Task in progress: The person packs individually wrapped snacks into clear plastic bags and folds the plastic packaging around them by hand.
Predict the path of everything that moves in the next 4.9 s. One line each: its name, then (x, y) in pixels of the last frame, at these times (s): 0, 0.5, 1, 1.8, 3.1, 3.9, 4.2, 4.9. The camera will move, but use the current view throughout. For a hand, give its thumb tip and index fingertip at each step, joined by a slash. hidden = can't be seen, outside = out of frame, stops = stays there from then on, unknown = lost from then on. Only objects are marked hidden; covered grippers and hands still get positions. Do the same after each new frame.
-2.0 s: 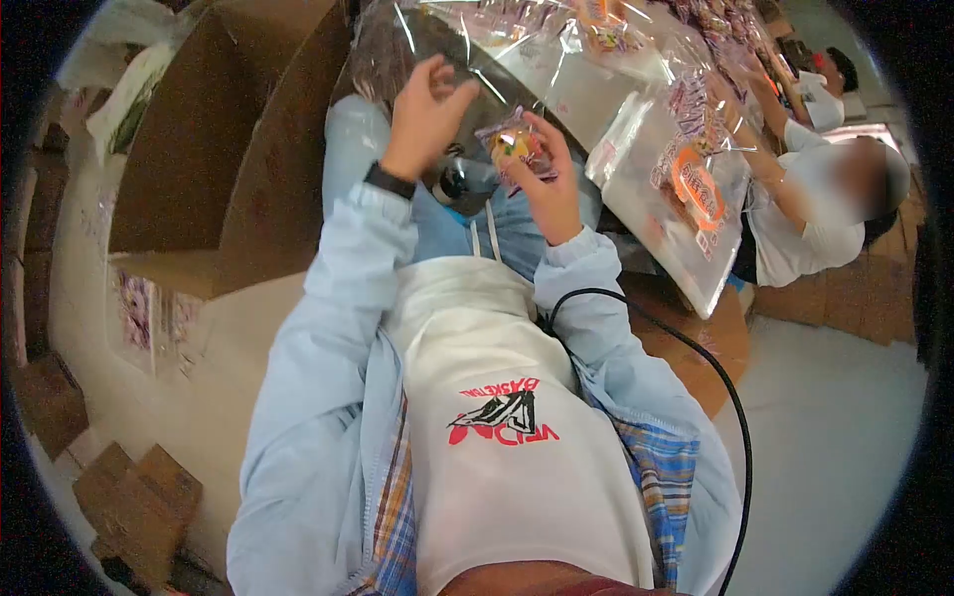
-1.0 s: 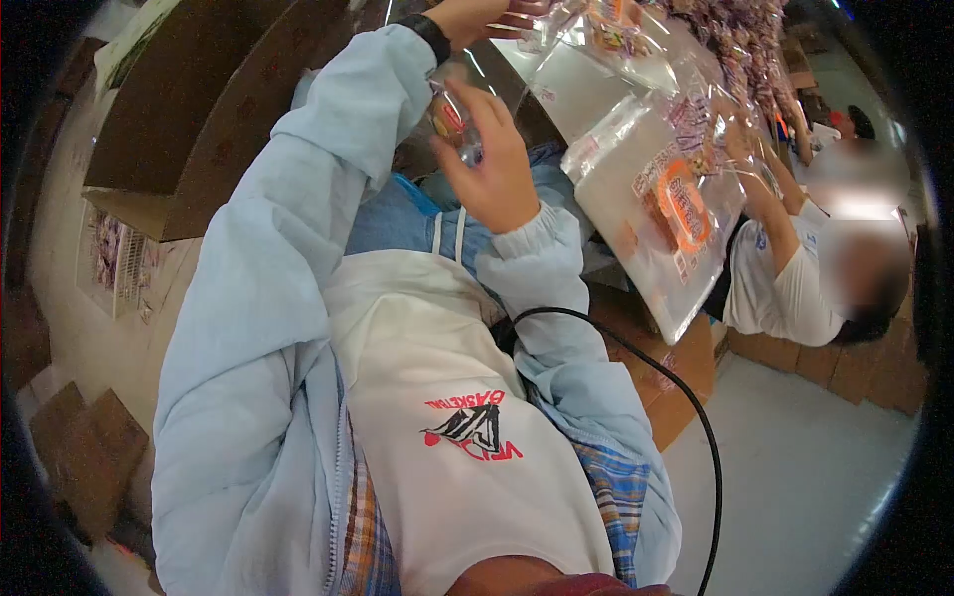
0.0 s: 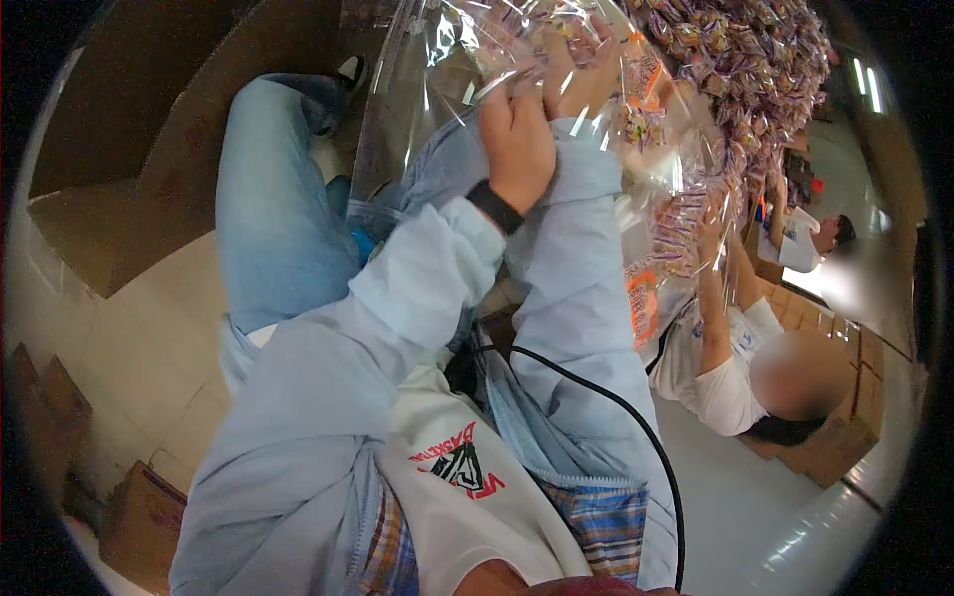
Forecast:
purple-edged wrapped snack: (578, 42) (585, 46) (570, 35) (574, 13) hidden hidden hidden hidden
large clear plastic bag: (484, 97) (527, 85) (516, 70) (507, 50) (519, 35) (524, 28) (521, 25) (516, 21)
left hand: (534, 90)/(541, 76) (556, 16)/outside outside outside (560, 19)/outside (567, 6)/outside (569, 7)/outside (561, 13)/outside
right hand: (566, 37)/(598, 29) (552, 34)/(594, 15) (541, 37)/(585, 14) (556, 26)/outside (562, 14)/outside (562, 15)/(588, 2) (569, 17)/(586, 10) (559, 17)/(588, 5)

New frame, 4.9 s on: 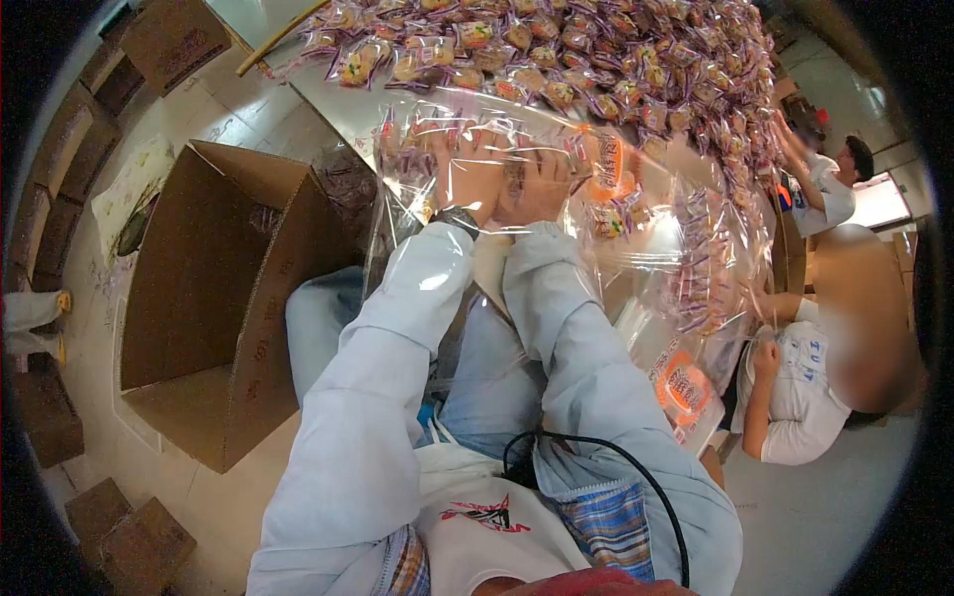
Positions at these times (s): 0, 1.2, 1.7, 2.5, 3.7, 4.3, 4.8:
row of wrapped snacks: (474, 146) (485, 141) (490, 144) (484, 145) (478, 141) (493, 152) (494, 142)
left hand: (505, 171)/(503, 131) (508, 172)/(503, 130) (535, 177)/(539, 146) (502, 175)/(516, 140) (463, 159)/(466, 127) (496, 172)/(501, 144) (530, 177)/(533, 144)
right hand: (506, 176)/(522, 150) (523, 208)/(549, 177) (540, 203)/(567, 172) (524, 207)/(545, 167) (511, 174)/(509, 139) (511, 225)/(529, 180) (504, 236)/(528, 195)

